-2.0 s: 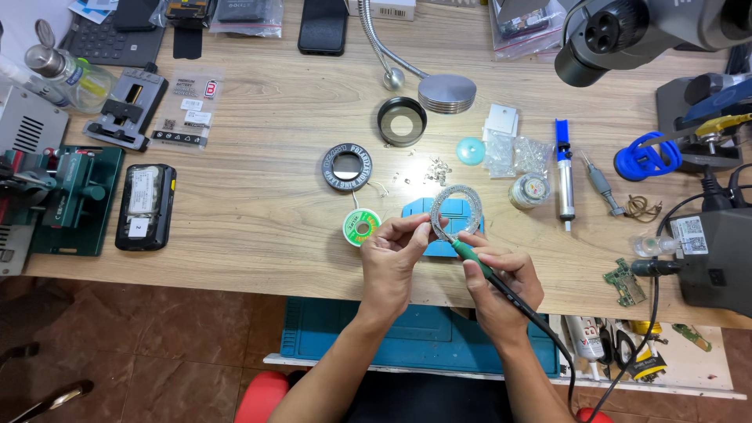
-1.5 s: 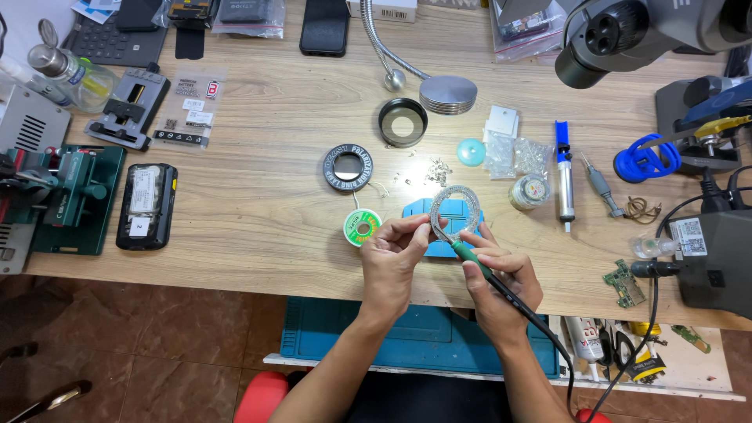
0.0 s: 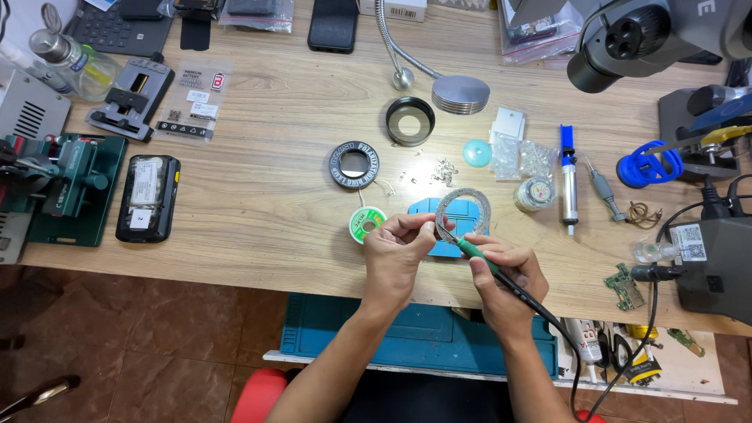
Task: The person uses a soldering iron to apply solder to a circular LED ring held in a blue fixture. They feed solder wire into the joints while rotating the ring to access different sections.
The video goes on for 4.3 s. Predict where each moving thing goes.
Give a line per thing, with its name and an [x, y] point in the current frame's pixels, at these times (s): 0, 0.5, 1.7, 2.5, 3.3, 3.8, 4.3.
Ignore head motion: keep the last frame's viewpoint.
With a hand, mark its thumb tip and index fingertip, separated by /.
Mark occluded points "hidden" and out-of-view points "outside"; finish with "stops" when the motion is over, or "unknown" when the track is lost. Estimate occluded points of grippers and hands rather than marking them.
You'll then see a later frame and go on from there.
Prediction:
green-handled soldering iron: [489, 266] [490, 260] [528, 243] [512, 226] [497, 256] [481, 264] [553, 231]
circular LED ring: [462, 216] [460, 214] [434, 210] [425, 206] [385, 218] [401, 216] [456, 237]
left hand: [438, 224]/[436, 214] [440, 224]/[437, 215] [438, 202]/[439, 190] [448, 226]/[423, 173] [413, 231]/[376, 185] [423, 236]/[389, 187] [467, 263]/[474, 214]
right hand: [471, 257]/[486, 260] [470, 252]/[486, 255] [507, 234]/[521, 217] [490, 219]/[500, 205] [486, 249]/[486, 232] [469, 252]/[465, 241] [553, 221]/[542, 211]

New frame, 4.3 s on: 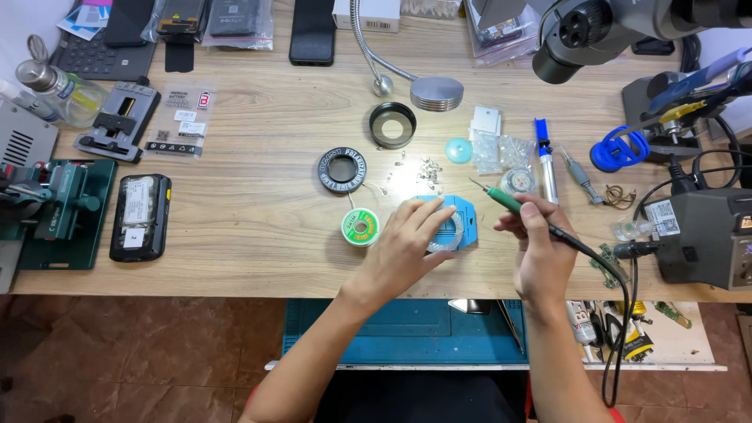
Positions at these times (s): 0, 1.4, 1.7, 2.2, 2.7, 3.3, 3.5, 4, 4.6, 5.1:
green-handled soldering iron: [529, 215] [465, 218] [461, 218] [471, 216] [461, 256] [447, 248] [446, 248] [446, 249] [447, 249] [452, 253]
circular LED ring: [441, 230] [439, 228] [440, 226] [447, 217] [449, 208] stops
small green solder spool: hidden [415, 225] [394, 223] [398, 206] [401, 192] [398, 193] [397, 194] [394, 192] [392, 194] [391, 198]
left hand: [454, 255]/[455, 206] [413, 218]/[428, 204] [405, 213]/[417, 213] [408, 199]/[403, 204] stops
right hand: [528, 206]/[517, 198] [429, 223]/[440, 213] [431, 219]/[435, 214] [435, 237]/[453, 207] [451, 260]/[453, 236] [439, 250]/[437, 234] [439, 250]/[436, 235] [439, 251]/[437, 235] [439, 250]/[435, 235] [438, 250]/[449, 241]

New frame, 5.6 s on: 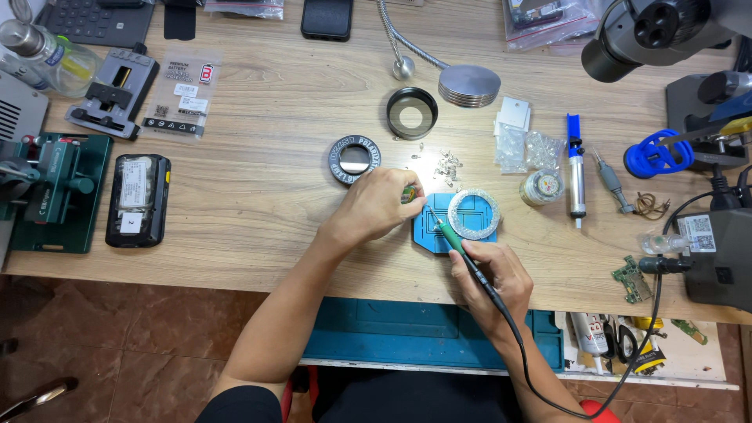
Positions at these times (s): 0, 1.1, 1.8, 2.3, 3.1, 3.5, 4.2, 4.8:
green-handled soldering iron: [468, 260] [584, 288] outside outside outside outside outside hidden
circular LED ring: [474, 214] [474, 214] [474, 214] [474, 214] [474, 214] [474, 214] [489, 192] [457, 186]
small green solder spool: [409, 193] [390, 208] [437, 216] [477, 220] [525, 236] [530, 235] [473, 156] [444, 164]
left hand: [426, 201]/[418, 200] [381, 201]/[378, 202] [404, 197]/[397, 198] [430, 200]/[424, 201] [458, 202]/[449, 211] [446, 196]/[453, 188] [442, 150]/[449, 124] [441, 174]/[453, 167]
right hand: [452, 253]/[462, 247] [586, 286]/[579, 271] outside outside outside outside [465, 223]/[513, 157] [441, 211]/[482, 150]

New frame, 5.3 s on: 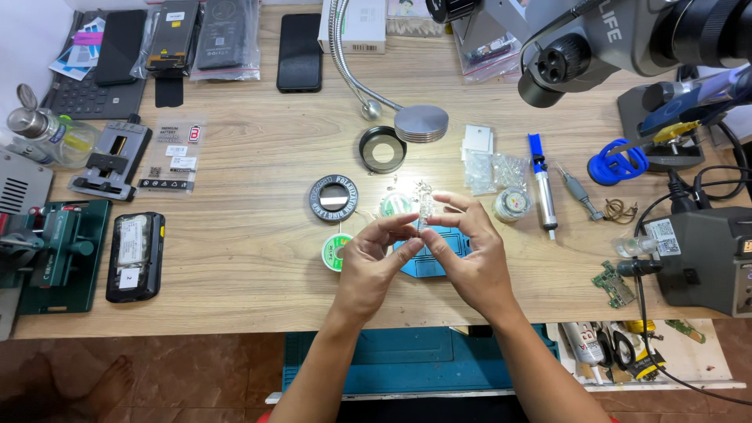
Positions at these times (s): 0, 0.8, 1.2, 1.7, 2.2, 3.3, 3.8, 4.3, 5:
circular LED ring: [424, 211] [405, 229] [409, 231] [418, 238] [417, 235] [414, 247] [410, 242] [407, 241] [415, 240]
left hand: [423, 244]/[415, 212] [426, 257]/[401, 195] [433, 255]/[393, 194] [436, 262]/[387, 194] [416, 239]/[399, 205] [409, 243]/[401, 217] [403, 241]/[393, 218] [393, 239]/[382, 218] [402, 237]/[388, 217]
right hand: [424, 233]/[426, 221] [427, 241]/[429, 228] [439, 231]/[437, 220] [454, 226]/[441, 223] [441, 233]/[445, 219] [440, 230]/[437, 230] [438, 229]/[435, 218] [439, 223]/[433, 220] [439, 223]/[437, 211]

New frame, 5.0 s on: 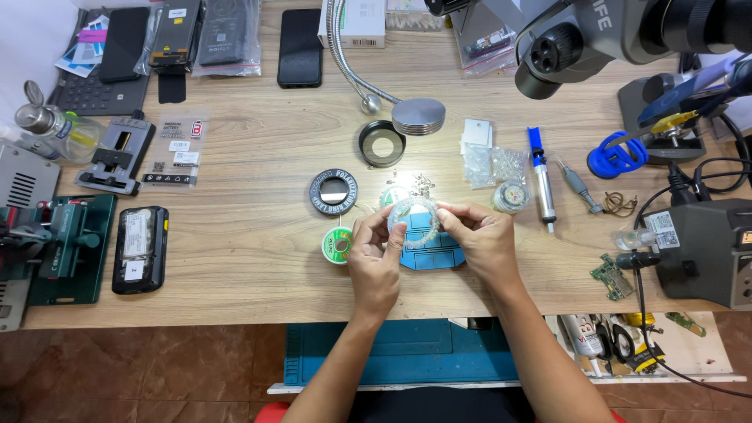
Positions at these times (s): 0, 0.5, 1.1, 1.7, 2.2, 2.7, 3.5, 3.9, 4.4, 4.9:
circular LED ring: [414, 222] [413, 220] [417, 233] [417, 233] [415, 232] [425, 235] [421, 232] [424, 226] [426, 225] [430, 229]
left hand: [403, 223]/[390, 203] [406, 223]/[392, 207] [411, 242]/[397, 211] [417, 245]/[400, 217] [414, 244]/[395, 218] [426, 252]/[404, 222] [423, 252]/[396, 221] [398, 235]/[402, 212] [404, 238]/[405, 223] [407, 242]/[410, 228]
right hand: [441, 212]/[440, 200] [441, 216]/[440, 203] [447, 221]/[442, 209] [443, 227]/[441, 215] [445, 226]/[443, 215] [455, 226]/[450, 218] [450, 227]/[447, 220] [453, 223]/[454, 213] [423, 249]/[428, 239] [421, 257]/[428, 240]

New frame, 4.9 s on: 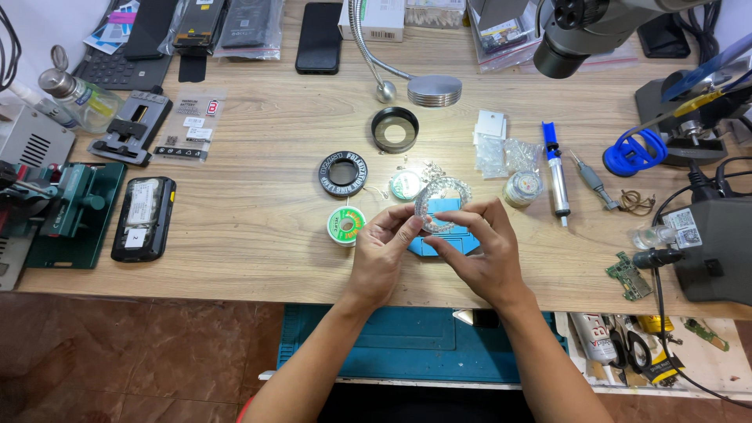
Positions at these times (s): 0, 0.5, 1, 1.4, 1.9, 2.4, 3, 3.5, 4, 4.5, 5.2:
circular LED ring: [442, 204] [439, 201] [429, 197] [432, 213] [449, 227] [453, 225] [448, 223] [437, 215] [435, 219] [434, 216] [448, 214]
left hand: [417, 218]/[420, 206] [415, 214]/[425, 205] [433, 229]/[428, 219] [446, 244]/[400, 183] [429, 236]/[427, 220] [436, 254]/[431, 228] [431, 251]/[430, 249] [416, 241]/[427, 235] [421, 242]/[420, 242] [421, 228]/[422, 222] [417, 223]/[421, 217]
right hand: [431, 232]/[440, 213] [440, 226]/[444, 208] [436, 226]/[440, 209] [453, 225]/[444, 222] [480, 230]/[462, 229] [489, 234]/[474, 212] [500, 234]/[491, 190] [468, 231]/[460, 205] [474, 228]/[461, 204] [438, 231]/[434, 224] [425, 233]/[428, 223]

